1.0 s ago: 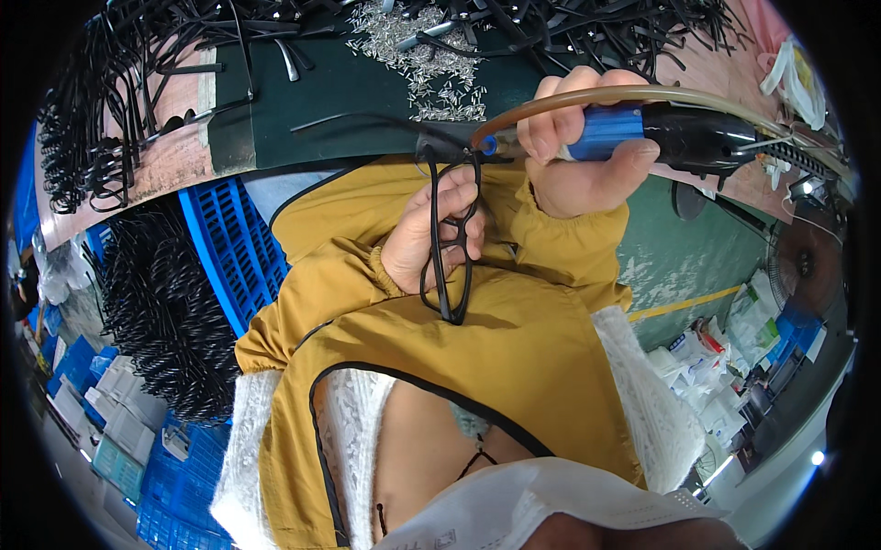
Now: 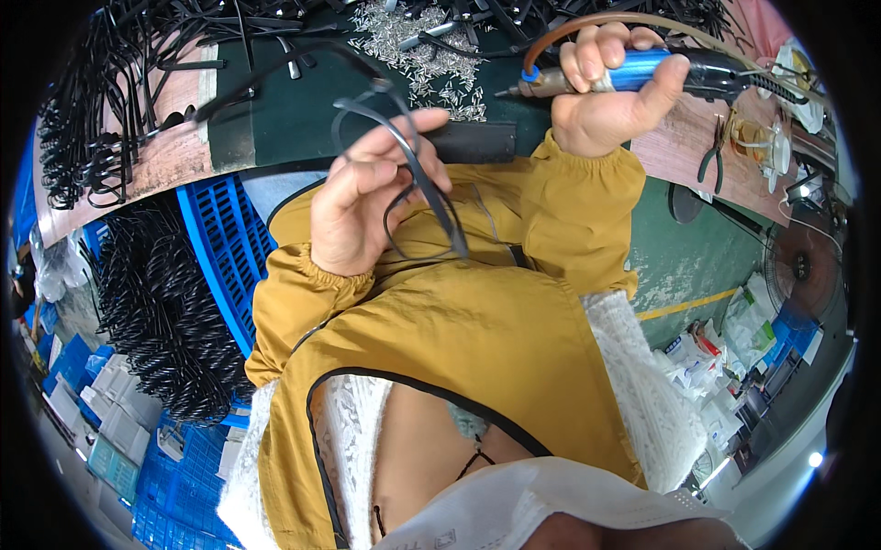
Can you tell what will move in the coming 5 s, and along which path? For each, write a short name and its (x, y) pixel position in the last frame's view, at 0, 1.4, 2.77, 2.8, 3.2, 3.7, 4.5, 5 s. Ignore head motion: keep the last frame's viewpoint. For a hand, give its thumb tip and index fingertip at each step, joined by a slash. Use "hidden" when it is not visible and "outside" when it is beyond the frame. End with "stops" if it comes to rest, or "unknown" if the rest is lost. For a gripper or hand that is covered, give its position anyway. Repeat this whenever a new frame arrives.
blue and black electric screwdriver: (639, 70) (580, 70) (660, 45) (657, 45) (676, 76) stops
black eyeglass frame with temples: (412, 170) (443, 234) hidden hidden hidden hidden hidden hidden
left hand: (397, 158)/(441, 110) (453, 204)/(473, 181) outside outside unknown
right hand: (688, 71)/(633, 35) (641, 48)/(578, 29) (666, 41)/(636, 24) (662, 45)/(641, 28) (645, 65)/(648, 61) (678, 83)/(676, 66) (695, 108)/(680, 102) (562, 123)/(538, 121)

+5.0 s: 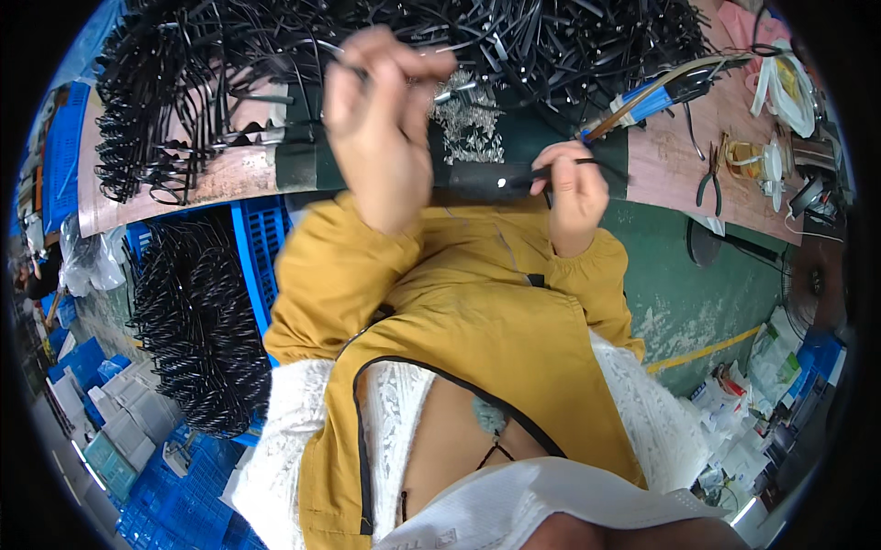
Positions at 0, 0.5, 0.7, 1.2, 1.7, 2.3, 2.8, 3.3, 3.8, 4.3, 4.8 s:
blue and black electric screwdriver: (647, 100) (647, 100) (647, 100) (647, 100) (647, 100) (647, 100) (647, 100) (640, 99) (603, 92) (598, 154) (600, 161)
black eyeglass frame front: (361, 69) (443, 225) (451, 230) (369, 186) (439, 213) (461, 242) (465, 239) (442, 204) (475, 247) (486, 251) (485, 251)
black eyeglass temple arm: (581, 162) (540, 146) (536, 159) (472, 219) (463, 232) (477, 241) (479, 243) (460, 223) (472, 251) (467, 258) (467, 259)
black eyeglass temple arm: hidden hidden hidden hidden (543, 156) (545, 144) (511, 144) (455, 142) (399, 143) (428, 155) (430, 150)
left hand: (374, 57)/(381, 42) (475, 235)/(449, 199) (479, 233)/(457, 202) (354, 157)/(389, 152) (428, 176)/(475, 206) (472, 213)/(501, 205) (473, 210)/(504, 204) (451, 159)/(475, 147) (478, 205)/(496, 205) (496, 205)/(509, 208) (494, 208)/(507, 207)
right hand: (559, 157)/(541, 158) (497, 154)/(494, 147) (489, 159)/(486, 154) (413, 50)/(399, 38) (538, 149)/(530, 147) (505, 158)/(504, 149) (491, 160)/(488, 153) (675, 78)/(655, 53) (638, 58)/(612, 50) (584, 143)/(583, 128) (571, 139)/(581, 131)

